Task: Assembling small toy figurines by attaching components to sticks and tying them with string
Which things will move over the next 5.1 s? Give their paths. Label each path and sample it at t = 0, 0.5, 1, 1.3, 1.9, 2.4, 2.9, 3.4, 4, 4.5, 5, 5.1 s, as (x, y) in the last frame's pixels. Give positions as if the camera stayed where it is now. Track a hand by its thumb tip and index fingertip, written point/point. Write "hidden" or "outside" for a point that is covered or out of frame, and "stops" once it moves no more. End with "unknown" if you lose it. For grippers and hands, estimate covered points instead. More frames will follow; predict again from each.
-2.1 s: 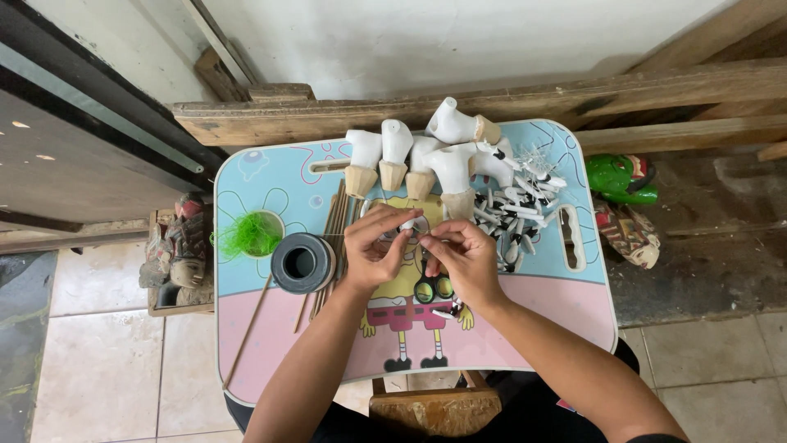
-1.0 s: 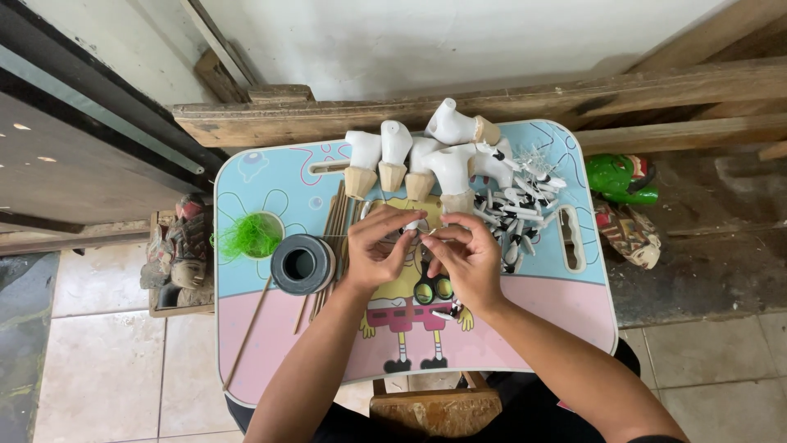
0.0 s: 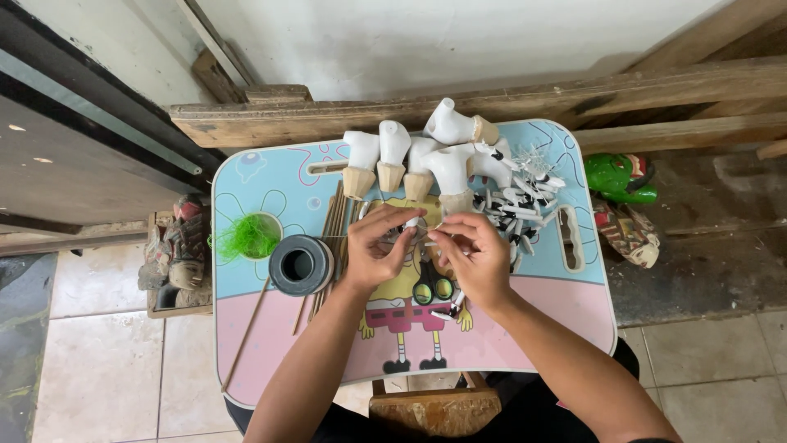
small white puppet arm: (412, 223) (413, 222) (415, 222) (415, 222) (413, 222) (390, 209) (376, 205) (364, 202) (355, 198) (358, 201) (367, 207) (369, 211)
white string: (427, 229) (427, 229) (427, 230) (428, 229) (432, 228) (426, 216) (430, 215) (435, 209) (435, 204) (420, 242) (421, 254) (422, 258)
black thread spool: (300, 265) (300, 265) (300, 265) (300, 265) (300, 265) (300, 265) (301, 252) (299, 238) (300, 230) stops
left hand: (415, 224)/(423, 209) (417, 224)/(423, 210) (419, 225)/(425, 210) (419, 225)/(426, 210) (417, 223)/(425, 207) (394, 211)/(397, 194) (381, 207)/(382, 191) (371, 204)/(369, 188) (360, 201)/(353, 184) (361, 203)/(356, 186) (371, 209)/(370, 192) (374, 211)/(376, 198)
right hand: (431, 235)/(445, 221) (432, 238)/(459, 208) (431, 237)/(459, 201) (431, 238)/(444, 209) (443, 231)/(439, 221) (470, 216)/(466, 209) (500, 203)/(499, 199) (523, 196)/(521, 193) (540, 191)/(539, 191) (438, 257)/(429, 256) (433, 249)/(420, 240) (425, 250)/(416, 239)

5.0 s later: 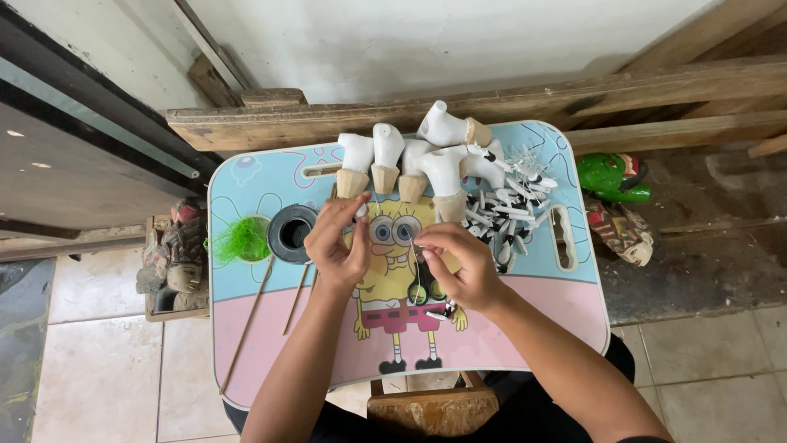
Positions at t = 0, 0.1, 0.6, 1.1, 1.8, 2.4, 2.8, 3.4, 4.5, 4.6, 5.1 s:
small white puppet arm: (362, 210) (364, 214) (379, 227) (371, 217) (380, 218) (392, 225) (391, 225) (384, 220) (365, 205) (364, 204) (351, 199)
white string: (416, 256) (417, 260) (403, 245) (403, 224) (397, 246) (408, 245) (408, 246) (401, 252) (399, 249) (401, 250) (407, 250)
left hand: (366, 212)/(364, 196) (368, 214)/(370, 201) (379, 228)/(387, 217) (372, 220)/(365, 200) (384, 221)/(376, 202) (400, 230)/(393, 213) (400, 230)/(391, 215) (385, 221)/(384, 203) (368, 210)/(366, 190) (365, 207)/(362, 186) (348, 200)/(343, 182)
right hand: (427, 251)/(415, 243) (419, 252)/(410, 242) (411, 255)/(406, 228) (408, 251)/(411, 225) (400, 263)/(398, 242) (405, 265)/(397, 262) (406, 267)/(400, 266) (401, 276)/(386, 272) (410, 269)/(401, 267) (413, 272)/(407, 272) (443, 275)/(436, 281)

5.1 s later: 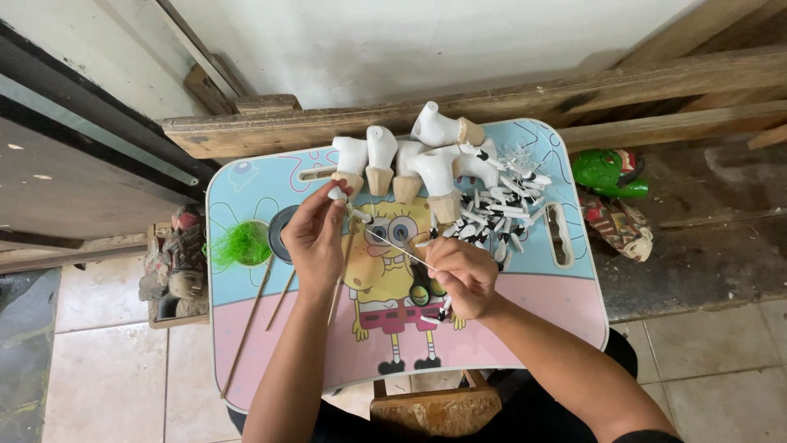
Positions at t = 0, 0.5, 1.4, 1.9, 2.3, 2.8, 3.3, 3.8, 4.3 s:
small white puppet arm: (344, 201) (350, 202) (320, 200) (356, 214) (364, 219) (347, 206) (337, 205) (340, 207) (349, 211)
white string: (401, 250) (413, 243) (409, 223) (414, 240) (381, 229) (374, 253) (381, 252) (384, 246) (379, 239)
black thread spool: (291, 234) (291, 234) (320, 223) (303, 219) stops
left hand: (342, 202)/(336, 183) (348, 203)/(340, 184) (316, 202)/(306, 183) (361, 218)/(359, 205) (364, 222)/(362, 208) (344, 210)/(339, 196) (332, 205)/(325, 190) (335, 209)/(327, 193) (350, 213)/(347, 197)
right hand: (437, 273)/(430, 279) (455, 263)/(446, 272) (486, 239)/(487, 250) (429, 246)/(427, 229) (390, 261)/(381, 236) (394, 270)/(374, 272) (400, 267)/(379, 271) (404, 265)/(384, 267) (412, 256)/(395, 254)

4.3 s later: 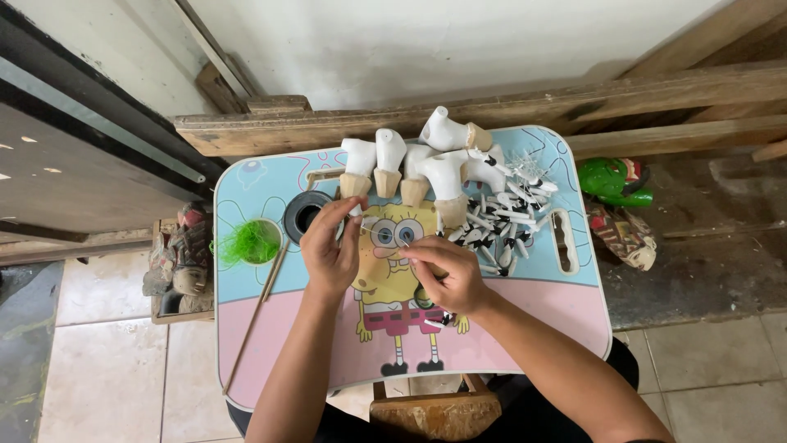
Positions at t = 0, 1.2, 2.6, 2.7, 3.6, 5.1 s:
small white puppet arm: (358, 213) (345, 251) (344, 252) (344, 252) (334, 252) (342, 232)
white string: (386, 241) (394, 232) (406, 227) (406, 227) (401, 225) (433, 252)
black thread spool: (311, 218) (311, 218) (311, 218) (311, 218) (311, 218) (348, 239)
left hand: (359, 215)/(357, 198) (368, 237)/(375, 210) (361, 231)/(373, 216) (358, 231)/(370, 218) (348, 233)/(358, 217) (356, 217)/(372, 208)
right hand: (418, 259)/(402, 257) (422, 252)/(409, 248) (448, 241)/(436, 240) (450, 239)/(438, 238) (458, 235)/(446, 232) (445, 247)/(444, 223)

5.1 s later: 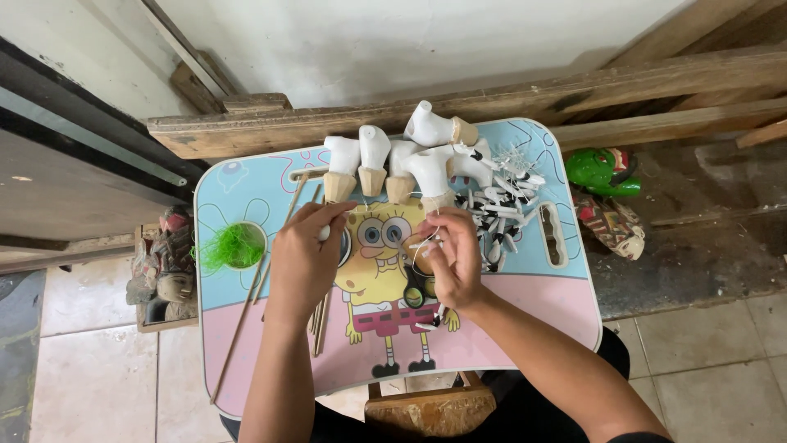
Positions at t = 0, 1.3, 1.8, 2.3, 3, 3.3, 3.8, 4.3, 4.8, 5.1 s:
small white puppet arm: (325, 233) (337, 191) (334, 186) (330, 180) (327, 180) (334, 183) (338, 190) (333, 184) (334, 186) (340, 188)
white string: (419, 250) (411, 237) (403, 246) (356, 201) (355, 201) (360, 197) (387, 178) (365, 179) (377, 185) (405, 194)
left hand: (338, 216)/(355, 207) (357, 200)/(364, 189) (357, 195)/(362, 165) (355, 183)/(350, 170) (354, 181)/(345, 167) (359, 181)/(352, 169) (370, 181)/(360, 171) (357, 173)/(351, 166) (362, 174)/(356, 165) (371, 176)/(363, 169)
right hand: (431, 244)/(429, 219) (438, 241)/(426, 223) (430, 241)/(419, 223) (434, 236)/(424, 218) (502, 223)/(492, 200) (516, 216)/(513, 196) (455, 232)/(454, 178) (501, 254)/(472, 207) (477, 232)/(458, 213) (454, 237)/(438, 215)

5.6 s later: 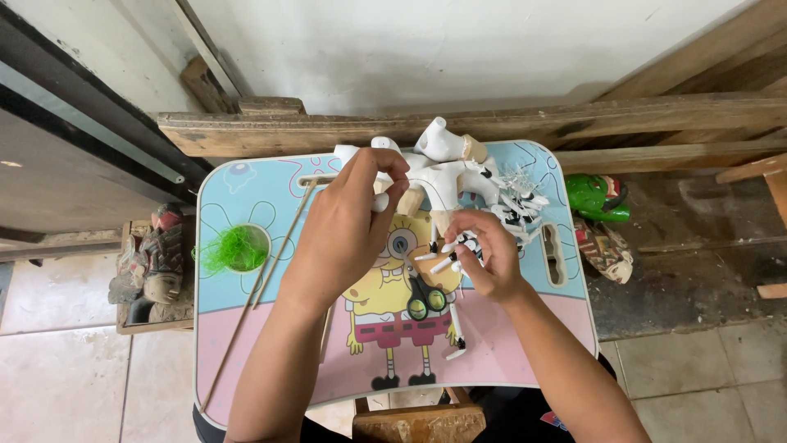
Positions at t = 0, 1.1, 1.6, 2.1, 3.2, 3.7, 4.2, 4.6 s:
small white puppet arm: (380, 202) (451, 263) (403, 223) (398, 226) (359, 232) (361, 232) (352, 221) (367, 221)
white string: (424, 212) (480, 267) (432, 242) (424, 244) (402, 259) (404, 253) (417, 233) (400, 228)
left hand: (397, 188)/(398, 175) (464, 269)/(476, 246) (429, 218)/(427, 200) (423, 223)/(421, 201) (385, 227)/(374, 210) (382, 230)/(375, 213) (375, 214)/(366, 203) (387, 204)/(380, 196)
right hand: (458, 245)/(452, 213) (442, 273)/(443, 261) (441, 253)/(430, 253) (447, 263)/(429, 222) (376, 228)/(369, 213) (380, 239)/(365, 233) (431, 248)/(432, 263) (444, 214)/(422, 185)

